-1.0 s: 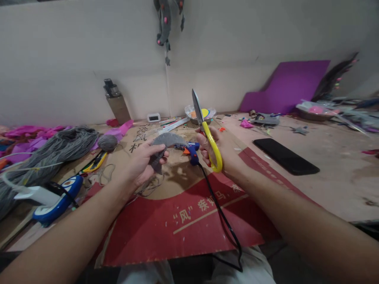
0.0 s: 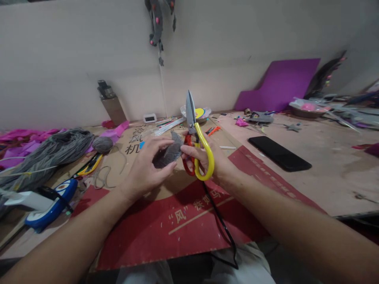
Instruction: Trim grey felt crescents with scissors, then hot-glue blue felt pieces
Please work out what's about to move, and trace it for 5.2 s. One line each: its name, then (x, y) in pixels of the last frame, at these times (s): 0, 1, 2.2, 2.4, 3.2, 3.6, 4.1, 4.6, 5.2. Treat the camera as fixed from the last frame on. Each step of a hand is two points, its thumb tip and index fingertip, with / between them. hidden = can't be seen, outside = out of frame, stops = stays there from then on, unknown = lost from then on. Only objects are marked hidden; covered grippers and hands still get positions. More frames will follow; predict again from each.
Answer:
grey felt crescent: (169, 153) (162, 158) (159, 160) (160, 159) (157, 159) (156, 158) (152, 156) (152, 159) (150, 155)
scissors with yellow and red handles: (194, 130) (181, 147) (183, 146) (184, 147) (183, 146) (183, 149) stops
left hand: (175, 164)/(177, 143) (161, 148)/(160, 146) (160, 148)/(160, 143) (160, 148)/(160, 143) (158, 148)/(156, 145) (156, 149)/(156, 145) (152, 145)/(148, 144) (154, 147)/(153, 144) (152, 147)/(153, 143)
right hand: (181, 144)/(184, 135) (188, 155)/(183, 142) (187, 152)/(183, 142) (187, 151)/(183, 141) (190, 151)/(185, 140) (191, 152)/(183, 144) (187, 153)/(183, 142) (186, 153)/(184, 143) (185, 154)/(184, 150)

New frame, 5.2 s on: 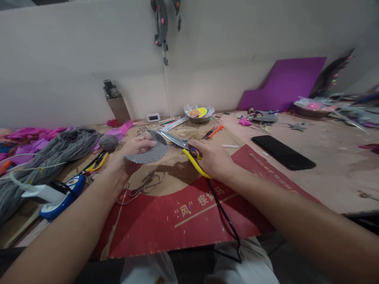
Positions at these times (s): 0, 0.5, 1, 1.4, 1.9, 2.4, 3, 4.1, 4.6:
grey felt crescent: (156, 152) (162, 157) (163, 157) (161, 156) (162, 157) (162, 157) (162, 156) (164, 157) (167, 164)
scissors with yellow and red handles: (187, 147) (186, 147) (187, 147) (189, 144) (186, 147) (186, 147) (186, 146) (186, 147) (193, 136)
left hand: (158, 144)/(158, 140) (165, 148)/(163, 144) (166, 148)/(165, 143) (163, 147)/(161, 144) (164, 147)/(164, 142) (164, 148)/(166, 141) (164, 148)/(166, 143) (165, 149)/(166, 144) (170, 155)/(170, 150)
right hand: (190, 152)/(188, 147) (190, 152)/(187, 140) (191, 151)/(189, 143) (193, 150)/(188, 143) (187, 152)/(185, 140) (189, 153)/(186, 141) (190, 152)/(186, 140) (189, 154)/(186, 142) (186, 145)/(187, 137)

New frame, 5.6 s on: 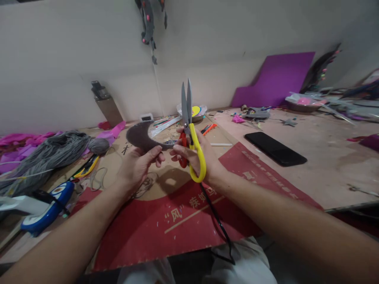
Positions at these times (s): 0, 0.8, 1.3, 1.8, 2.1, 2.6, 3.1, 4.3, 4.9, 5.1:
grey felt crescent: (142, 140) (127, 126) (112, 124) (115, 124) (115, 124) (115, 122) (115, 123) (114, 125) (112, 143) (107, 140)
scissors with yellow and red handles: (189, 129) (179, 141) (174, 151) (174, 152) (174, 152) (173, 151) (173, 151) (176, 147) (177, 151) (176, 150)
left hand: (164, 148)/(163, 154) (147, 142)/(145, 142) (138, 139)/(136, 137) (139, 142)/(137, 139) (139, 141)/(135, 140) (139, 141)/(136, 140) (139, 141)/(134, 140) (139, 139)/(141, 137) (134, 136)/(127, 134) (134, 137)/(129, 135)
right hand: (172, 146)/(177, 131) (174, 153)/(177, 142) (176, 161)/(173, 150) (176, 161)/(174, 150) (176, 162)/(174, 151) (176, 160)/(175, 152) (177, 161)/(174, 148) (176, 155)/(176, 146) (182, 158)/(179, 149) (181, 158)/(179, 150)

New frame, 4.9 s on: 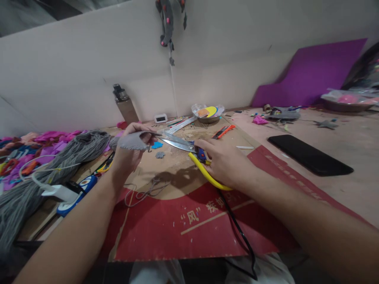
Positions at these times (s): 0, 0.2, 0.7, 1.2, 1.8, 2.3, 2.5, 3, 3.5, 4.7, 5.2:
grey felt crescent: (133, 141) (129, 138) (130, 138) (130, 139) (128, 138) (127, 137) (127, 138) (145, 159) (171, 173) (175, 152) (175, 154)
scissors with yellow and red handles: (194, 151) (193, 150) (192, 153) (192, 155) (191, 155) (191, 156) (191, 156) (198, 138) (205, 133) (213, 127) (213, 126)
left hand: (153, 134)/(147, 132) (153, 136)/(149, 134) (155, 138)/(151, 136) (155, 137)/(150, 137) (155, 138)/(150, 137) (154, 138)/(150, 137) (154, 138)/(152, 138) (157, 141)/(155, 139) (185, 161)/(181, 155) (180, 158)/(180, 152) (181, 161)/(183, 152)
right hand: (199, 159)/(195, 149) (198, 158)/(195, 150) (196, 160)/(195, 150) (196, 162)/(194, 153) (195, 161)/(194, 154) (196, 161)/(193, 155) (197, 162)/(193, 156) (189, 151)/(191, 143) (191, 150)/(194, 138) (200, 134)/(205, 133) (199, 138)/(205, 132)

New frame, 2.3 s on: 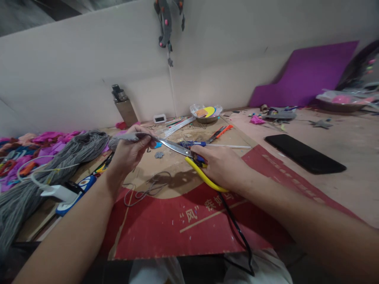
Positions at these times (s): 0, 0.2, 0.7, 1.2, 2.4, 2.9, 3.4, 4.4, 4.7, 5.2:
grey felt crescent: (126, 137) (126, 138) (144, 159) (170, 173) (173, 152) (174, 154) (181, 150) (183, 151) (183, 150) (164, 137)
scissors with yellow and red handles: (189, 155) (189, 155) (196, 138) (203, 133) (210, 127) (211, 126) (216, 128) (218, 128) (218, 129) (211, 127)
left hand: (153, 138)/(149, 137) (153, 138)/(150, 138) (156, 140)/(153, 139) (183, 161)/(179, 154) (178, 158)/(178, 152) (179, 161)/(181, 151) (173, 147)/(184, 150) (167, 142)/(187, 151) (179, 152)/(185, 154) (164, 145)/(164, 142)
right hand: (194, 161)/(192, 155) (195, 162)/(192, 156) (187, 151)/(189, 143) (189, 149)/(192, 138) (198, 134)/(203, 133) (197, 138)/(203, 132) (200, 143)/(206, 130) (199, 143)/(207, 132) (201, 140)/(207, 132) (200, 136)/(202, 131)

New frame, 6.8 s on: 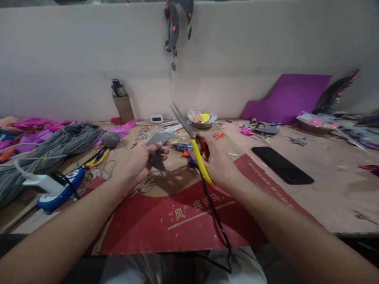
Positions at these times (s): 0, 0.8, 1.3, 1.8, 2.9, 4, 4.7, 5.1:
grey felt crescent: (156, 144) (156, 146) (156, 147) (155, 145) (162, 150) (160, 147) (156, 138) (155, 141)
scissors with yellow and red handles: (194, 141) (188, 149) (187, 151) (188, 149) (186, 153) (187, 151) (188, 148) (185, 151)
left hand: (163, 145)/(163, 142) (163, 145)/(161, 133) (161, 145)/(160, 137) (160, 145)/(160, 136) (168, 149)/(167, 136) (167, 147)/(167, 140) (161, 144)/(160, 135) (161, 144)/(159, 137)
right hand: (188, 151)/(190, 139) (192, 157)/(191, 145) (191, 157)/(191, 147) (191, 158)/(189, 147) (192, 161)/(190, 151) (191, 160)/(190, 150) (190, 157)/(187, 149) (188, 162)/(185, 150)

